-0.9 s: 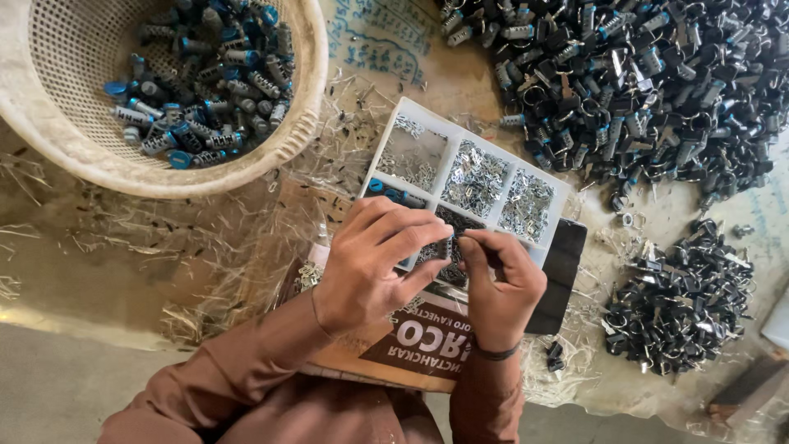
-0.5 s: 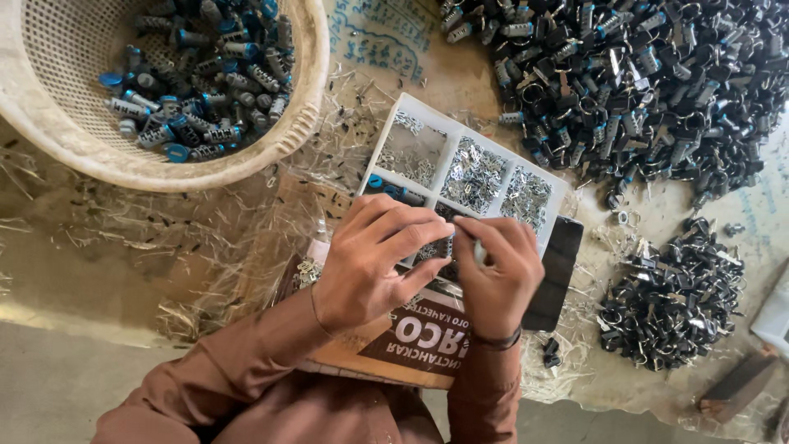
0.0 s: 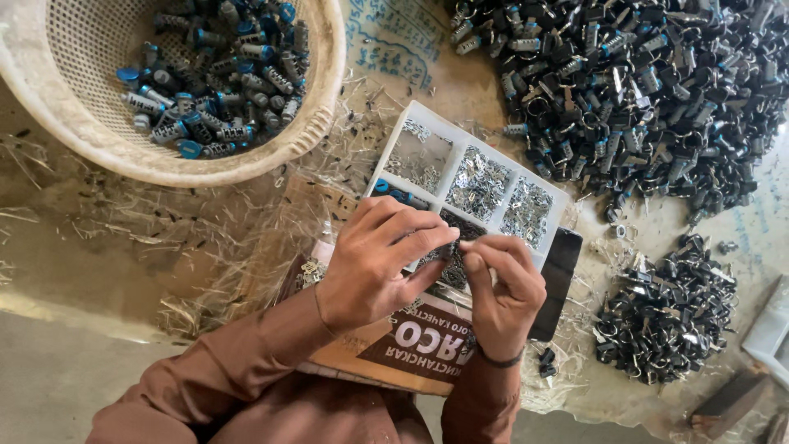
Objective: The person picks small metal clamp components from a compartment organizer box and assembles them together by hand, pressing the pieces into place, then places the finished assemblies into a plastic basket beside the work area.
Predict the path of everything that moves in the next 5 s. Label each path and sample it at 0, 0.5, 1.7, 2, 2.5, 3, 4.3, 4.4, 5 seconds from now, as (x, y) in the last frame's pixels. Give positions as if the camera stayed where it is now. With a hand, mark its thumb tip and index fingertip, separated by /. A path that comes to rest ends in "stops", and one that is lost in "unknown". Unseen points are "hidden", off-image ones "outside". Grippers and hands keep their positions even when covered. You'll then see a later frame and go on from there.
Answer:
grey lock cylinder with blue cap: (451, 250) (449, 257) (442, 279) (435, 277) (437, 278) (405, 353) (408, 402) (406, 399) (315, 341)
left hand: (439, 261)/(453, 232) (434, 261)/(458, 236) (427, 277)/(452, 266) (431, 279)/(448, 265) (438, 293)/(434, 259) (408, 364)/(405, 332) (390, 413)/(413, 386) (388, 409)/(413, 383) (312, 360)/(310, 327)
right hand: (467, 253)/(469, 243) (453, 261)/(460, 249) (445, 285)/(454, 271) (434, 283)/(444, 277) (430, 353)/(439, 353) (361, 396)/(375, 378) (418, 393)/(428, 399) (416, 393)/(424, 395) (326, 375)/(340, 346)

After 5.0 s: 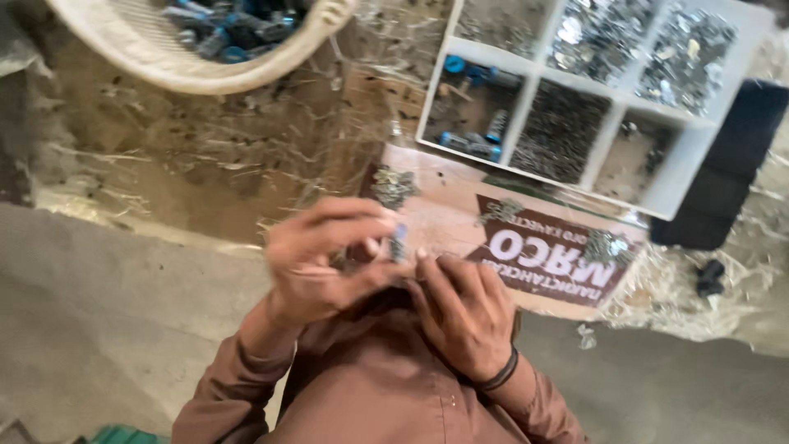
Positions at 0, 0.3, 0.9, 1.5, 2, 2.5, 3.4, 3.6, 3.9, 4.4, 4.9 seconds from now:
grey lock cylinder with blue cap: (397, 243) (360, 234) (441, 264) (457, 269) (359, 220) (456, 299) (490, 297) (487, 305) (487, 309) (502, 315) (503, 289)
left hand: (397, 263)/(389, 226) (366, 252)/(347, 212) (431, 284)/(439, 243) (439, 276)/(456, 247) (360, 236)/(342, 199) (448, 312)/(454, 278) (475, 303)/(498, 278) (478, 311)/(498, 287) (475, 321)/(496, 294) (485, 324)/(510, 297) (494, 307)/(510, 274)
right hand: (420, 283)/(430, 252) (397, 278)/(432, 211) (464, 278)/(479, 274) (475, 272)/(489, 254) (385, 276)/(419, 214) (470, 305)/(482, 296) (490, 299)/(507, 298) (489, 313)/(511, 290) (485, 320)/(498, 297) (518, 322)/(512, 298) (510, 308)/(516, 295)

